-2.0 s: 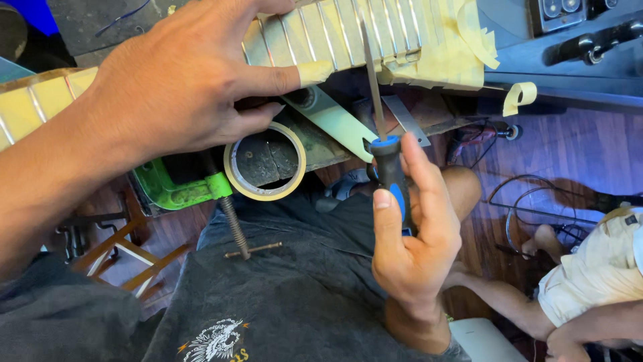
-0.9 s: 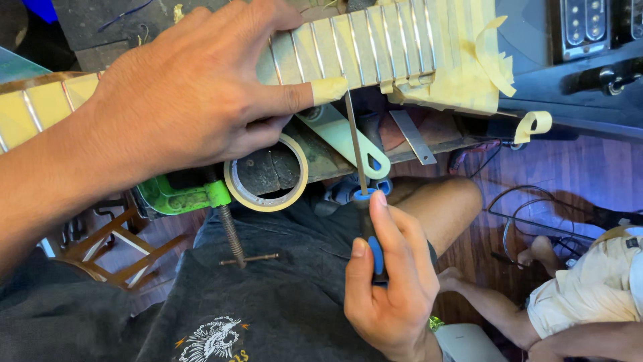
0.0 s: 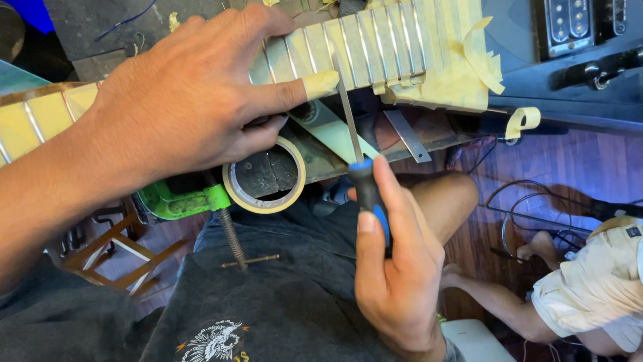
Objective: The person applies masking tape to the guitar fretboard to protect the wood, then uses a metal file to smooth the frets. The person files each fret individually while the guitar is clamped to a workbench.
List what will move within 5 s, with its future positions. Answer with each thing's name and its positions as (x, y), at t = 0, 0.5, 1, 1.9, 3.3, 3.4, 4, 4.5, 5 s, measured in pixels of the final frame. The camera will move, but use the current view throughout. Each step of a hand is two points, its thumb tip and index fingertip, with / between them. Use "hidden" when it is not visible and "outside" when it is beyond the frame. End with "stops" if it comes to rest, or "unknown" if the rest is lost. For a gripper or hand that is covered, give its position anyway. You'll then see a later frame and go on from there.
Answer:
metal file with blue and black handle: (359, 157) (358, 159) (360, 157) (345, 107) (361, 158) (364, 173) (350, 112) (360, 152) (354, 161)
left hand: (277, 123)/(292, 94) (274, 126)/(294, 88) (274, 122)/(290, 86) (274, 118)/(291, 77) (276, 118)/(296, 88) (277, 123)/(296, 91) (274, 125)/(301, 94) (288, 117)/(301, 98) (284, 108)/(298, 102)
right hand: (369, 212)/(381, 159) (372, 211)/(380, 155) (384, 205)/(382, 150) (357, 162)/(359, 104) (375, 209)/(376, 157) (377, 217)/(378, 167) (365, 174)/(365, 118) (373, 198)/(381, 146) (363, 206)/(369, 158)

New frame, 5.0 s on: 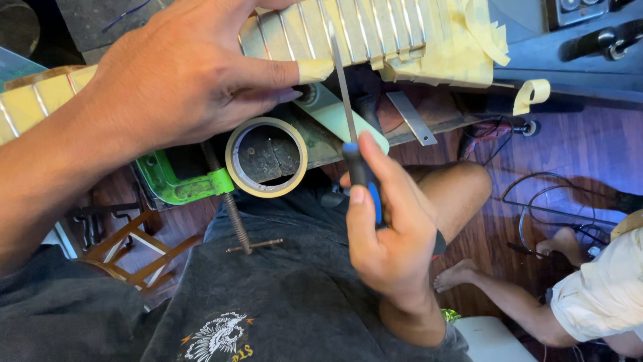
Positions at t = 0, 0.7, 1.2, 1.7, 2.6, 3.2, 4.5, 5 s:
metal file with blue and black handle: (354, 139) (348, 107) (356, 114) (360, 162) (343, 82) (343, 88) (359, 155) (361, 157)
left hand: (283, 86)/(297, 79) (282, 92)/(290, 78) (285, 86)/(290, 76) (286, 90)/(294, 71) (288, 88)/(287, 64) (290, 84)/(283, 47) (287, 88)/(290, 60) (283, 92)/(297, 67)
right hand: (364, 184)/(369, 135) (357, 163)/(360, 114) (362, 171)/(360, 128) (362, 193)/(360, 163) (345, 145)/(345, 91) (343, 157)/(344, 90) (356, 194)/(365, 147) (355, 192)/(364, 150)

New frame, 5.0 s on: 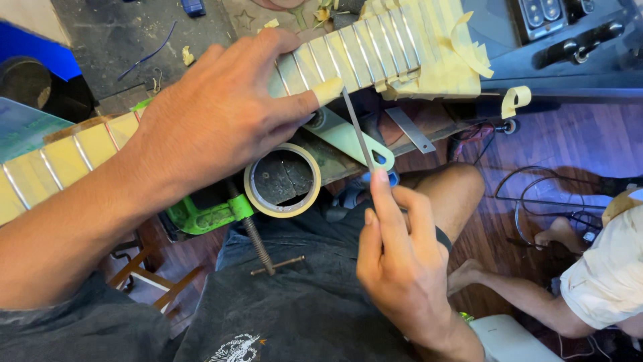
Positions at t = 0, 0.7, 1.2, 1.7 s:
metal file with blue and black handle: (374, 175) (350, 107) (355, 120) (395, 212)
left hand: (296, 125)/(308, 102) (305, 116)/(309, 96) (305, 118)/(290, 79) (303, 144)/(322, 124)
right hand: (371, 208)/(377, 169) (356, 165)/(362, 113) (369, 184)/(364, 132) (398, 252)/(412, 219)

